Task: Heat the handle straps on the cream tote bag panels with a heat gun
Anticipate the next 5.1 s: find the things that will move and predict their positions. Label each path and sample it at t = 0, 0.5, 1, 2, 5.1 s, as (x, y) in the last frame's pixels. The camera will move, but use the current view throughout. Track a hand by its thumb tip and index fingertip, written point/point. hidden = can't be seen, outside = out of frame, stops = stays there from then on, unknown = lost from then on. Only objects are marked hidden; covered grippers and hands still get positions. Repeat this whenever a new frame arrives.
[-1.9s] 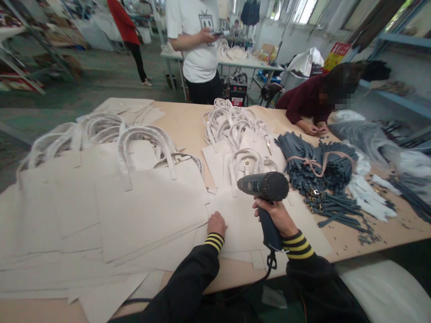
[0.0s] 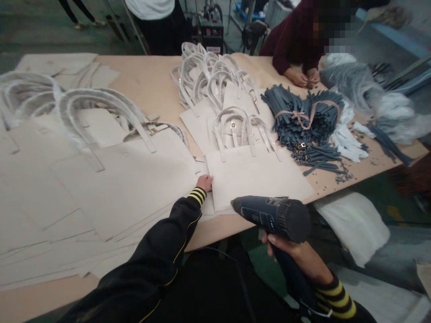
dark blue heat gun: (275, 218) (279, 191) (283, 165) (325, 160) (319, 144)
cream tote bag panel: hidden (223, 191) (223, 191) (252, 190) (142, 180)

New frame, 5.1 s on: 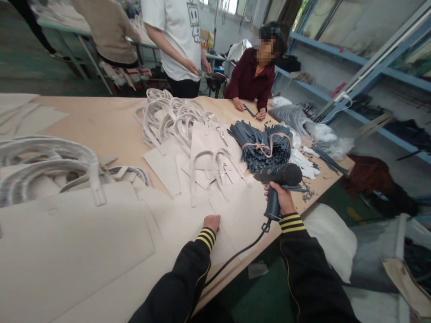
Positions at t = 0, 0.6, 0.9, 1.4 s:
dark blue heat gun: (279, 177) (287, 225) (288, 235) (285, 260)
cream tote bag panel: (77, 256) (77, 256) outside outside
left hand: (218, 215)/(220, 220) (185, 230)/(182, 228) (96, 264)/(90, 269) (27, 310)/(35, 283)
right hand: (269, 183)/(268, 187) (279, 239)/(269, 233) (280, 252)/(269, 244) (280, 288)/(273, 286)

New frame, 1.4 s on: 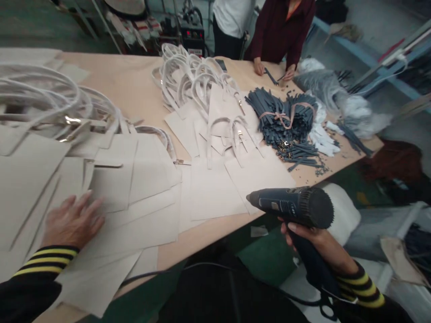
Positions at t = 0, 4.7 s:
left hand: (103, 215)/(103, 201) (164, 181)/(173, 187)

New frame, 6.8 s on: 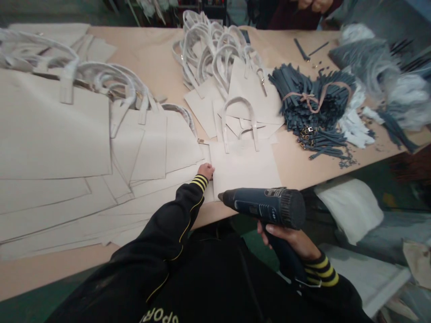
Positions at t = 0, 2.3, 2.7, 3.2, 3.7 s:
dark blue heat gun: (266, 205) (307, 125) (298, 118) (337, 156) (329, 186)
cream tote bag panel: (244, 169) (121, 150) stops
right hand: (267, 227)/(260, 232) (293, 137)/(284, 137) (287, 130)/(280, 134) (322, 165)/(314, 167) (312, 199)/(304, 198)

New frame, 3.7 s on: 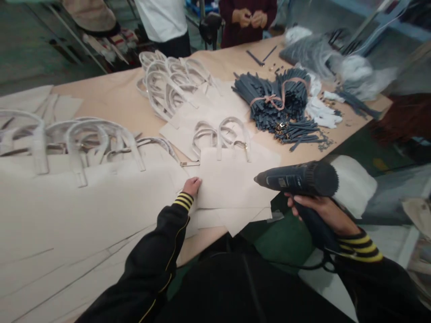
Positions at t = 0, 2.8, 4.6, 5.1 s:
dark blue heat gun: (301, 180) (279, 143) (309, 174) (234, 150)
cream tote bag panel: (232, 179) (68, 203) hidden hidden
cream tote bag panel: hidden (241, 194) hidden (92, 210)
left hand: (201, 182)/(199, 187) (210, 200)/(209, 201) unknown
right hand: (291, 197)/(285, 197) (267, 157)/(268, 160) (301, 187)/(289, 183) (231, 165)/(230, 167)

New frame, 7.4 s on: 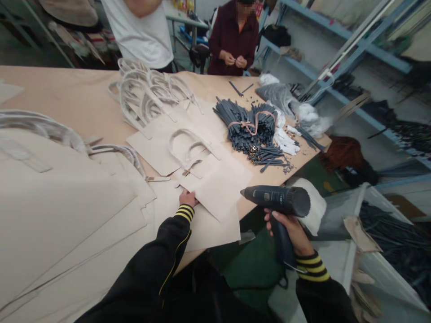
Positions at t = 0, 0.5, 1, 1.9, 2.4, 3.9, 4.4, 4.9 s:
dark blue heat gun: (279, 199) (244, 190) (202, 179) (232, 171) (242, 226) hidden hidden (266, 188)
cream tote bag panel: (217, 184) (139, 168) (123, 192) (95, 233) (95, 233) (95, 233) hidden hidden
cream tote bag panel: (209, 229) (209, 229) (209, 229) (203, 207) (208, 204) outside stops
cream tote bag panel: (160, 144) (160, 144) (160, 144) (160, 144) (160, 144) (160, 144) (172, 138) (201, 190)
left hand: (194, 190)/(193, 190) (102, 137)/(110, 139) unknown

